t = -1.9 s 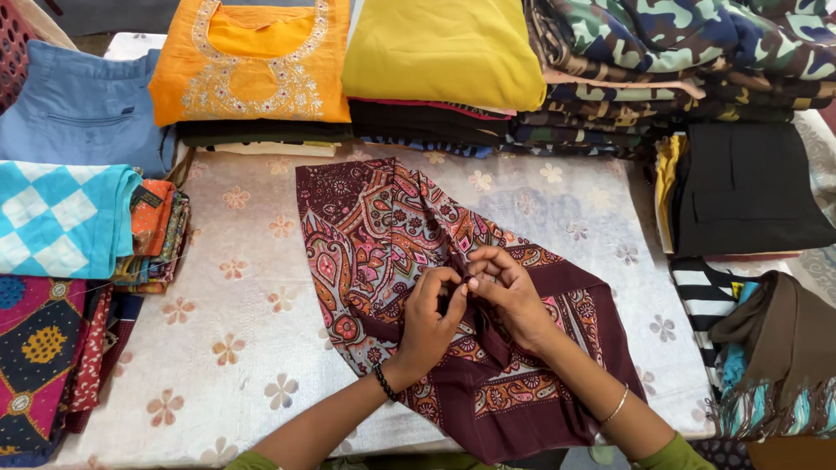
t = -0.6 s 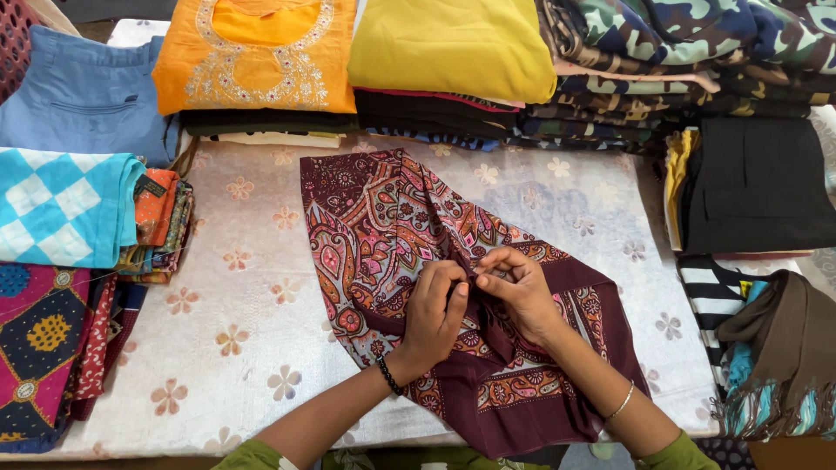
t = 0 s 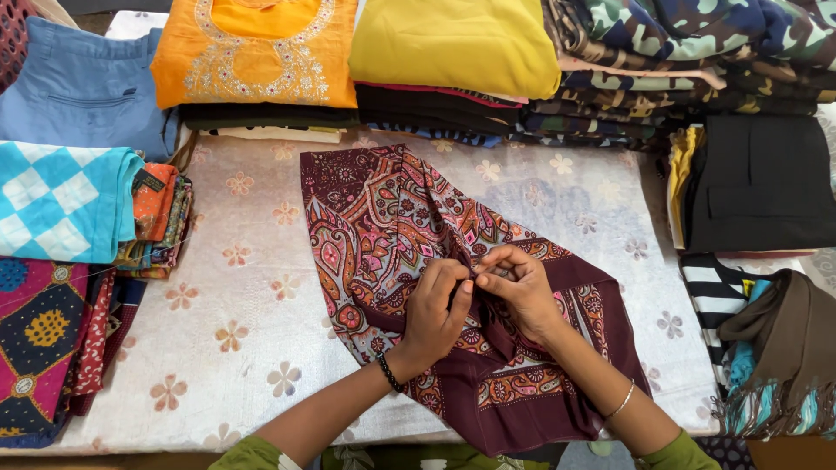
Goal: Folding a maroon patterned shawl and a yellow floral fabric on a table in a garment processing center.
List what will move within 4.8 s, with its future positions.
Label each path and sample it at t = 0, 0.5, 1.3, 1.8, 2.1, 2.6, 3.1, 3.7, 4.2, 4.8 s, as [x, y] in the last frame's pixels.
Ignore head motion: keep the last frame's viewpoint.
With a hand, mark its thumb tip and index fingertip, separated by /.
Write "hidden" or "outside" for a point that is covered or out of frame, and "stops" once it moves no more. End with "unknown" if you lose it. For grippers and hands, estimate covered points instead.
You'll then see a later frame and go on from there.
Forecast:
left hand: [467, 280]/[465, 276] [469, 282]/[465, 275] [473, 282]/[467, 275] [476, 281]/[458, 271] [472, 279]/[446, 263] [472, 281]/[451, 253] [468, 278]/[458, 271] [464, 274]/[452, 265] [463, 274]/[451, 260] [346, 212]/[336, 193]
right hand: [483, 279]/[487, 263] [484, 275]/[485, 263] [489, 272]/[485, 261] [489, 275]/[485, 260] [486, 278]/[482, 258] [486, 277]/[490, 259] [485, 277]/[491, 267] [483, 280]/[486, 264] [484, 279]/[490, 264] [661, 201]/[675, 207]

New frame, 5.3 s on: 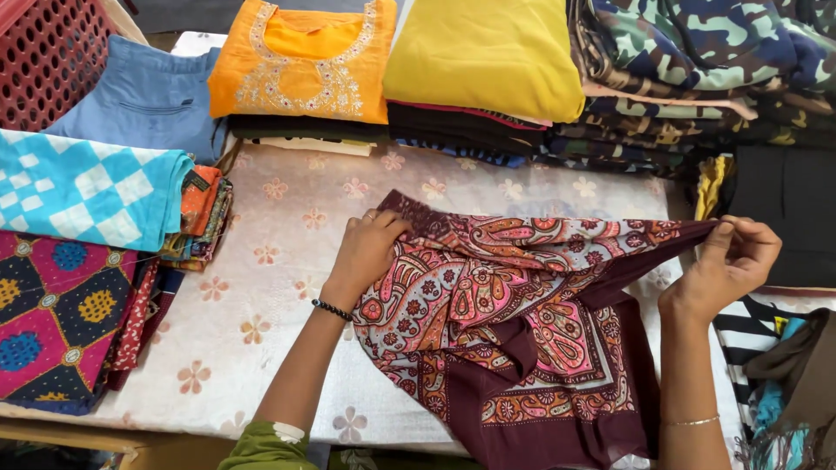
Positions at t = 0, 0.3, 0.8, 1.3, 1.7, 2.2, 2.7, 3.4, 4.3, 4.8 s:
left hand: [386, 241]/[408, 227] [400, 232]/[397, 217] [395, 245]/[398, 219] [398, 230]/[390, 219] [391, 228]/[383, 222] [368, 230]/[370, 221] [370, 232]/[366, 221] [365, 233]/[371, 229] [363, 225]/[364, 215] [361, 220]/[359, 213]

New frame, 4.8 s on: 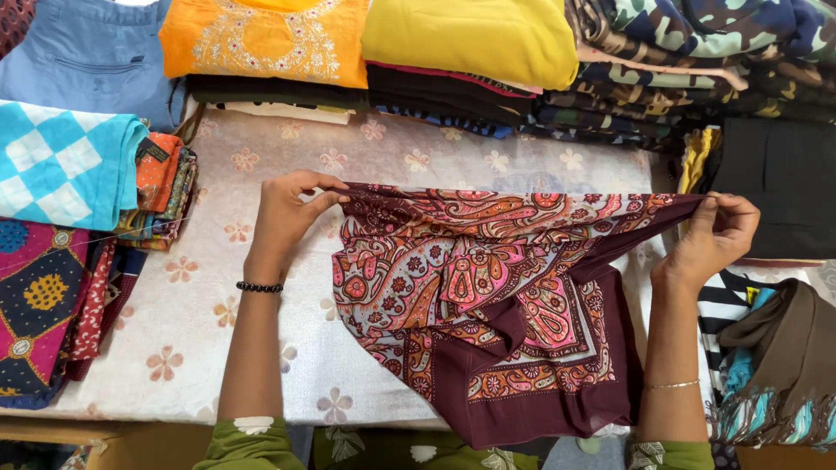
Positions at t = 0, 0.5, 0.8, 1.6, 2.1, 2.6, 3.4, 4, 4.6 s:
maroon paisley shawl: [496, 292] [495, 292] [494, 290] [493, 287] [481, 197] [462, 43] [461, 310] [473, 271] [470, 255]
left hand: [345, 195]/[343, 188] [333, 188]/[336, 182] [331, 185]/[332, 180] [326, 177]/[315, 145] unknown

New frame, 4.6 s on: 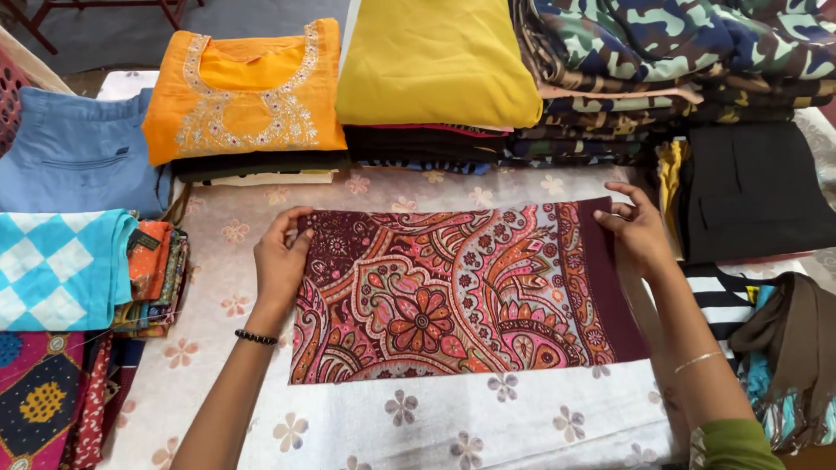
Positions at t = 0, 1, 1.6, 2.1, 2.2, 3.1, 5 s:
maroon paisley shawl: [464, 290] [466, 307] [466, 347] [458, 293] [459, 290] [446, 292] [446, 292]
left hand: [312, 233]/[311, 213] [287, 369]/[291, 353] [262, 263]/[271, 256] [311, 236]/[283, 214] [318, 254]/[293, 226] [220, 249]/[210, 240] outside
right hand: [601, 216]/[608, 186] [665, 358]/[655, 348] [655, 231]/[656, 218] [599, 224]/[606, 192] [599, 236]/[605, 199] [584, 277]/[579, 245] [571, 267]/[565, 243]

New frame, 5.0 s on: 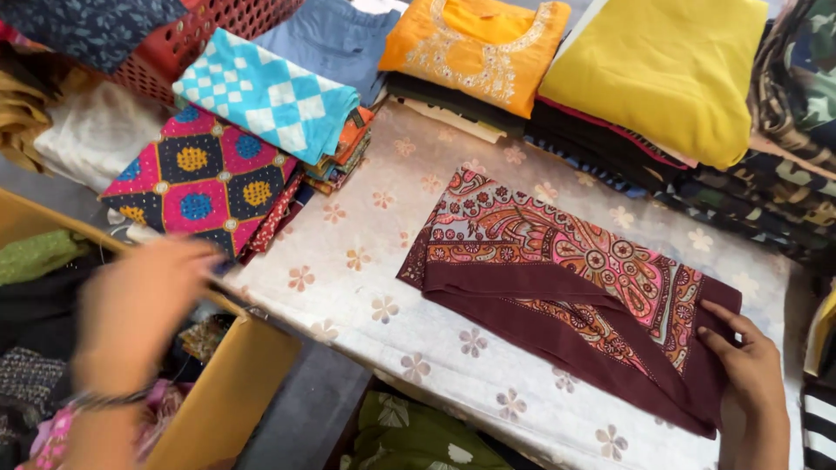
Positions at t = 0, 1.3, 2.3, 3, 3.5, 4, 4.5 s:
maroon paisley shawl: [568, 294] [568, 294] [568, 294] [568, 294] [557, 280] [564, 286] [564, 283]
left hand: [202, 276]/[201, 263] [138, 193]/[119, 197] [224, 297]/[213, 300] [358, 288]/[356, 269] [390, 292]/[388, 280] [432, 302]/[432, 271] [455, 297]/[455, 267]
right hand: [702, 332]/[705, 305] [688, 318]/[688, 298] [690, 322]/[694, 300] [708, 327]/[707, 299] [696, 330]/[700, 301] [695, 345]/[708, 317] [636, 353]/[663, 312]

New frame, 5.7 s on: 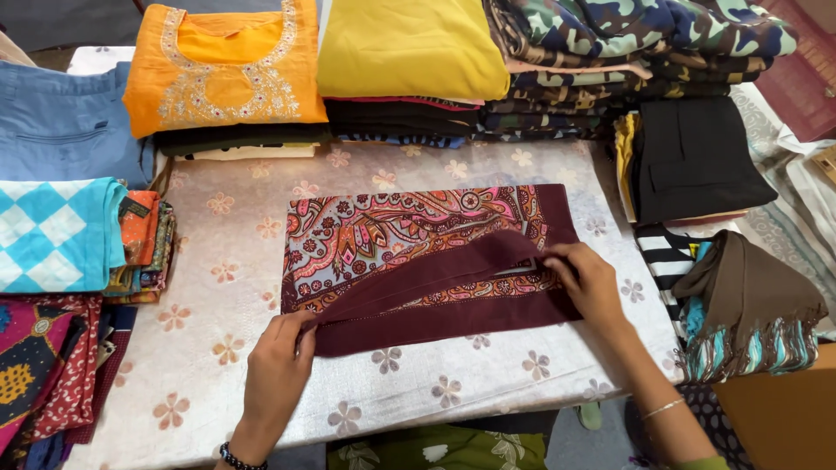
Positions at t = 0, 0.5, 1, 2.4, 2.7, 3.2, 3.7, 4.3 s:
maroon paisley shawl: [431, 268] [441, 266] [444, 261] [436, 257] [439, 223] [439, 230] [440, 236] [427, 236]
left hand: [312, 328]/[310, 314] [296, 342]/[294, 318] [323, 350]/[312, 316] [288, 324]/[296, 311] [276, 204]/[279, 193] [303, 263]/[303, 261] [351, 290]/[343, 280] [291, 266]/[292, 252]
right hand: [554, 260]/[554, 249] [590, 295]/[584, 282] [576, 299]/[572, 290] [593, 296]/[581, 284] [596, 202]/[591, 190] [581, 251]/[576, 239] [583, 237]/[580, 227] [583, 236]/[576, 228]

